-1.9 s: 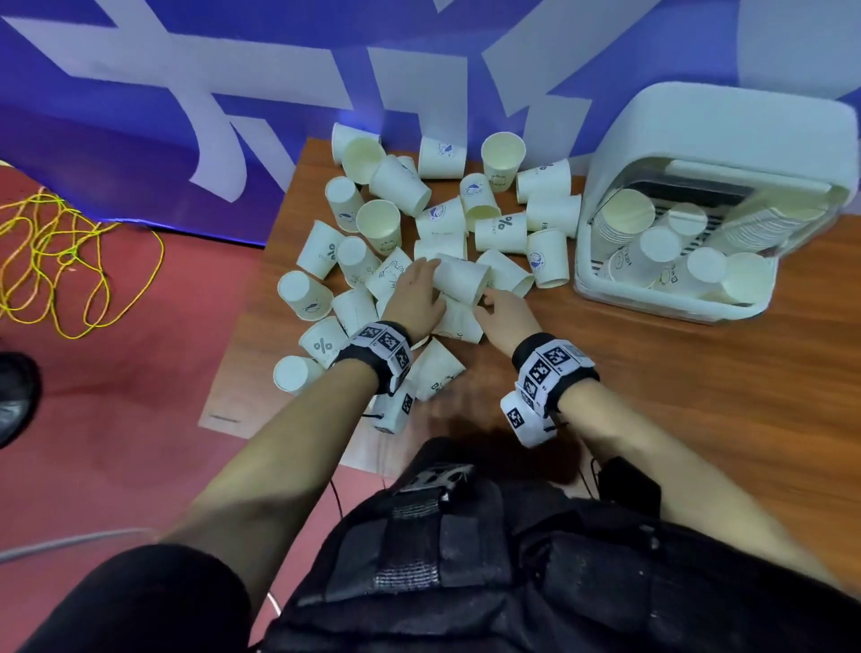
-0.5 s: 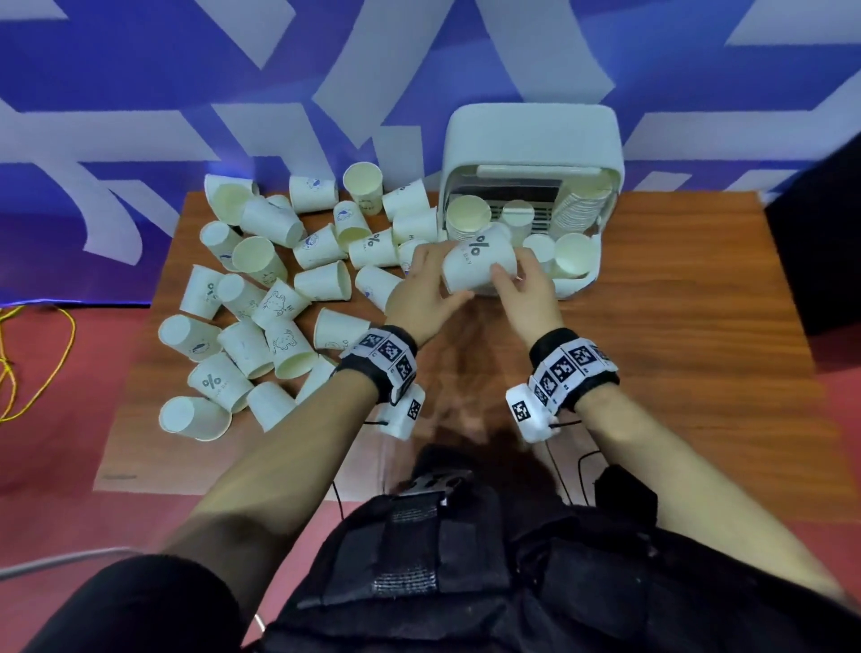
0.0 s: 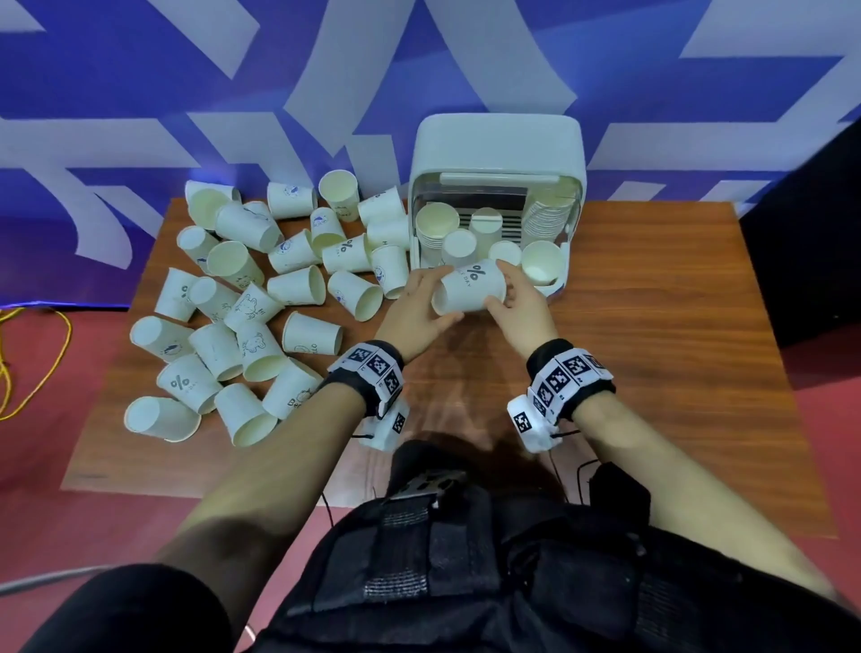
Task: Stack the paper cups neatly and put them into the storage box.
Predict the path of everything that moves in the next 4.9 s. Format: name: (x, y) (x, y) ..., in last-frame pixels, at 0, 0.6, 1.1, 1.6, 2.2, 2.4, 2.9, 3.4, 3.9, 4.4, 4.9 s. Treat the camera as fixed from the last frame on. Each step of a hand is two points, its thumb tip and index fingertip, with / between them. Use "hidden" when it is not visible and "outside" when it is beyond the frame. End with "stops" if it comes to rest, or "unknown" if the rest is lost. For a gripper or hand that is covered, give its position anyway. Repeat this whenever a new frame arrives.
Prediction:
white paper cup with percent sign: (470, 288) (448, 227) (449, 216) (477, 225) (468, 212) (464, 208) (451, 207) (439, 210) (441, 213) stops
left hand: (460, 314)/(448, 272) (448, 237)/(422, 202) (442, 227)/(421, 194) (424, 245)/(429, 228) (418, 236)/(424, 233) (422, 240)/(429, 234) (395, 228)/(408, 220) (396, 231)/(408, 203) (399, 236)/(423, 208) (402, 249)/(415, 223) (390, 264)/(396, 228)
right hand: (487, 298)/(495, 262) (484, 235)/(477, 208) (484, 223)/(481, 194) (506, 228)/(501, 203) (483, 231)/(475, 215) (472, 233)/(462, 220) (459, 230)/(441, 220) (448, 225)/(430, 221) (454, 233)/(430, 231) (449, 254)/(437, 237) (443, 256)/(430, 239)

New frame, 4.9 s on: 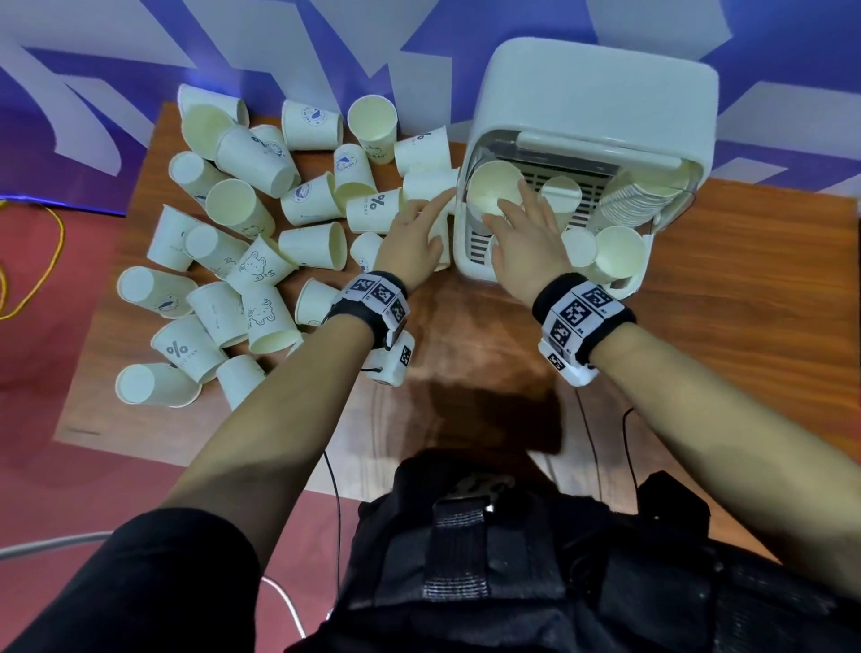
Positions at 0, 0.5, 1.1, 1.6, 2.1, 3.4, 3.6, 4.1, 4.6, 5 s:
white paper cup with blue logo: (366, 250) (386, 265) (382, 271) (423, 274) (580, 269) (632, 237) (621, 247) (611, 249) stops
left hand: (431, 239)/(443, 193) (362, 261)/(360, 227) (355, 269)/(357, 231) (392, 274)/(403, 241) (535, 282)/(556, 247) (607, 255)/(615, 236) (604, 266)/(608, 241) (605, 268)/(586, 256) (598, 274)/(576, 275) (595, 272)/(594, 266)
right hand: (501, 243)/(486, 216) (411, 296)/(403, 273) (390, 292)/(398, 266) (445, 287)/(445, 252) (615, 298)/(637, 249) (666, 263)/(645, 256) (674, 261)/(650, 250) (645, 261)/(638, 255) (633, 263)/(627, 265) (638, 270)/(625, 256)

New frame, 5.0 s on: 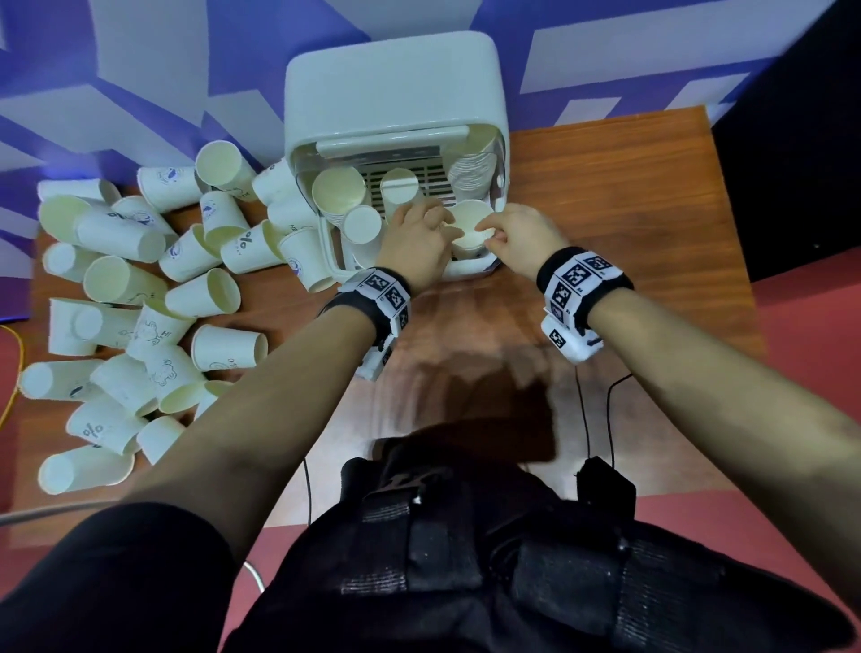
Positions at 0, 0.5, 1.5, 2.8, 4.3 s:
white paper cup with blue logo: (308, 257) (308, 257) (304, 258) (338, 246) (474, 209)
left hand: (449, 248)/(453, 242) (328, 291)/(344, 276) (282, 275)/(279, 235) (313, 234)/(316, 223) (450, 232)/(453, 228)
right hand: (487, 235)/(476, 224) (370, 271)/(352, 267) (304, 304)/(314, 266) (326, 281)/(345, 200) (492, 235)/(489, 218)

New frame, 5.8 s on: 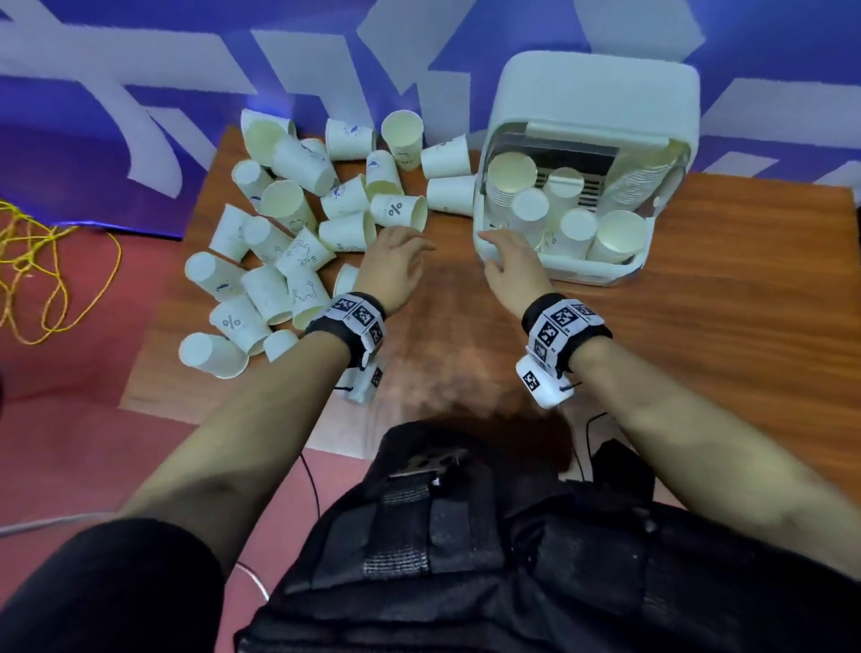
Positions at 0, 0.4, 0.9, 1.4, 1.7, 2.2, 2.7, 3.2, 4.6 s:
white paper cup with smiley print: (346, 280) (346, 280) (363, 286) (387, 272) (420, 247) (496, 222) (549, 192) (537, 209) (519, 213)
left hand: (414, 264)/(427, 250) (340, 278)/(340, 252) (343, 287)/(338, 261) (365, 263)/(378, 240) (398, 233)/(414, 214) (463, 206)/(481, 192) (510, 209)/(529, 172) (519, 232)/(522, 200) (486, 227)/(493, 195)
right hand: (492, 260)/(479, 234) (426, 267)/(417, 243) (381, 299)/(385, 268) (391, 297)/(400, 267) (421, 274)/(437, 243) (497, 235)/(521, 204) (554, 189)/(580, 159) (538, 208)/(560, 177) (522, 213)/(534, 181)

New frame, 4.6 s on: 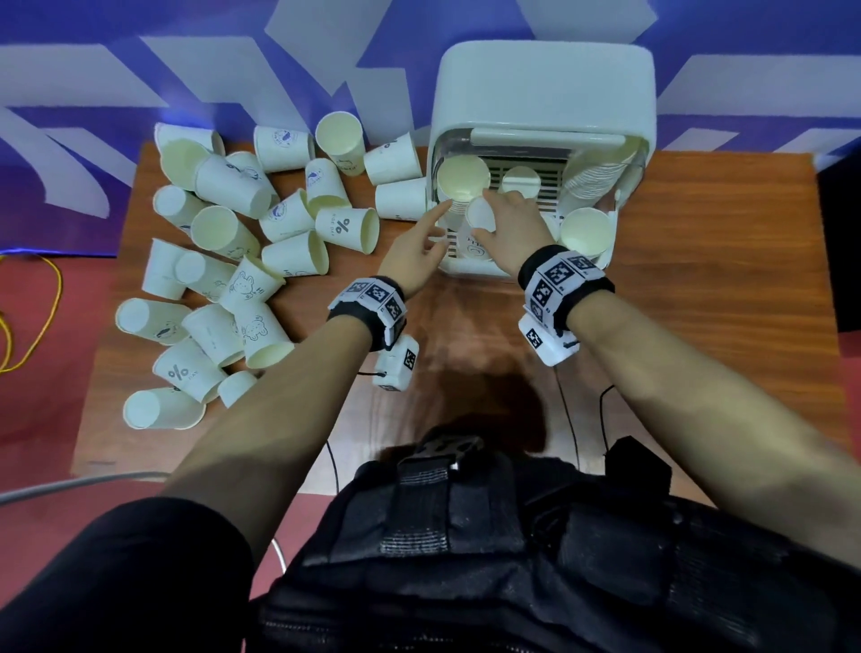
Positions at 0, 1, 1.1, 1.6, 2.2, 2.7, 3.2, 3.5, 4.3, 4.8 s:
white paper cup with percent sign: (347, 228) (344, 229) (345, 228) (346, 226) (360, 208) (438, 197) (496, 184) (493, 178) (487, 185) (483, 183)
left hand: (442, 243)/(447, 206) (315, 244)/(316, 223) (317, 241)/(317, 216) (307, 229)/(314, 208) (328, 217)/(330, 197) (398, 212)/(405, 182) (456, 213)/(459, 168) (455, 211)/(459, 163) (458, 200)/(450, 160) (475, 217)/(443, 161)
right hand: (479, 226)/(489, 187) (363, 251)/(372, 237) (359, 249)/(367, 241) (351, 241)/(353, 229) (381, 222)/(382, 206) (452, 232)/(450, 229) (506, 227)/(501, 229) (499, 219)/(490, 215) (499, 223)/(485, 217) (485, 217)/(474, 213)

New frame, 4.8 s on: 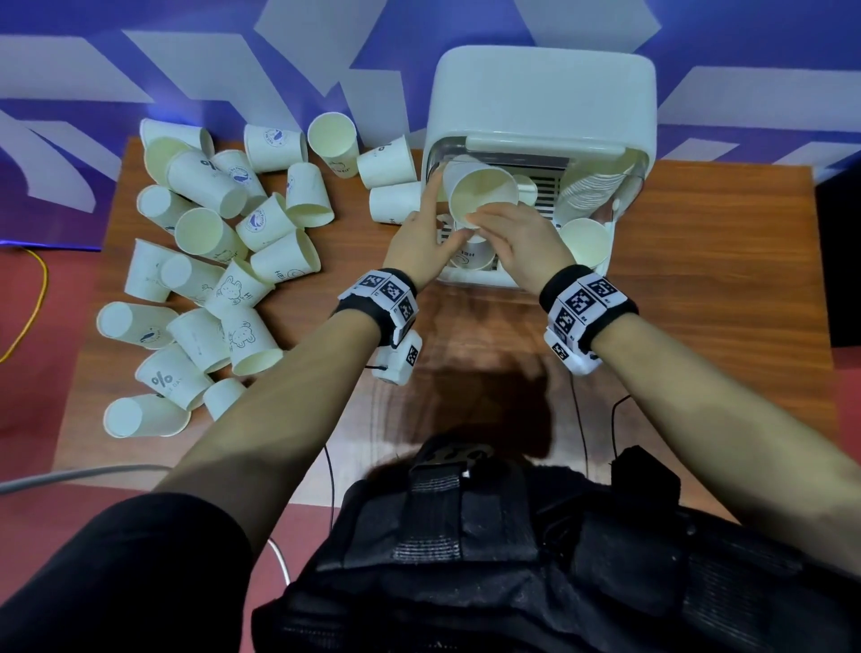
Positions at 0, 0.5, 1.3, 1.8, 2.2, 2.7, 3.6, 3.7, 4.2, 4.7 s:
white paper cup with percent sign: (479, 193) (474, 191) (465, 181) (455, 186) (454, 192) (457, 183) stops
white paper cup with smiley print: (285, 256) (285, 256) (285, 256) (285, 256) (285, 256) (285, 256) (285, 256) (285, 256) (292, 251) (301, 247)
left hand: (470, 227)/(438, 169) (474, 241)/(465, 228) (426, 237)/(435, 177) (439, 238)/(443, 195) (434, 227)/(440, 217) (425, 243)/(431, 186) (279, 270)/(271, 232) (262, 275)/(253, 239) (252, 269)/(242, 241) (265, 264)/(258, 238)
right hand: (480, 229)/(469, 223) (481, 230)/(467, 220) (470, 208)/(464, 211) (456, 209)/(463, 228) (468, 213)/(469, 219) (455, 215)/(457, 199) (333, 287)/(322, 261) (319, 290)/(311, 263) (300, 277)/(302, 241) (311, 271)/(309, 241)

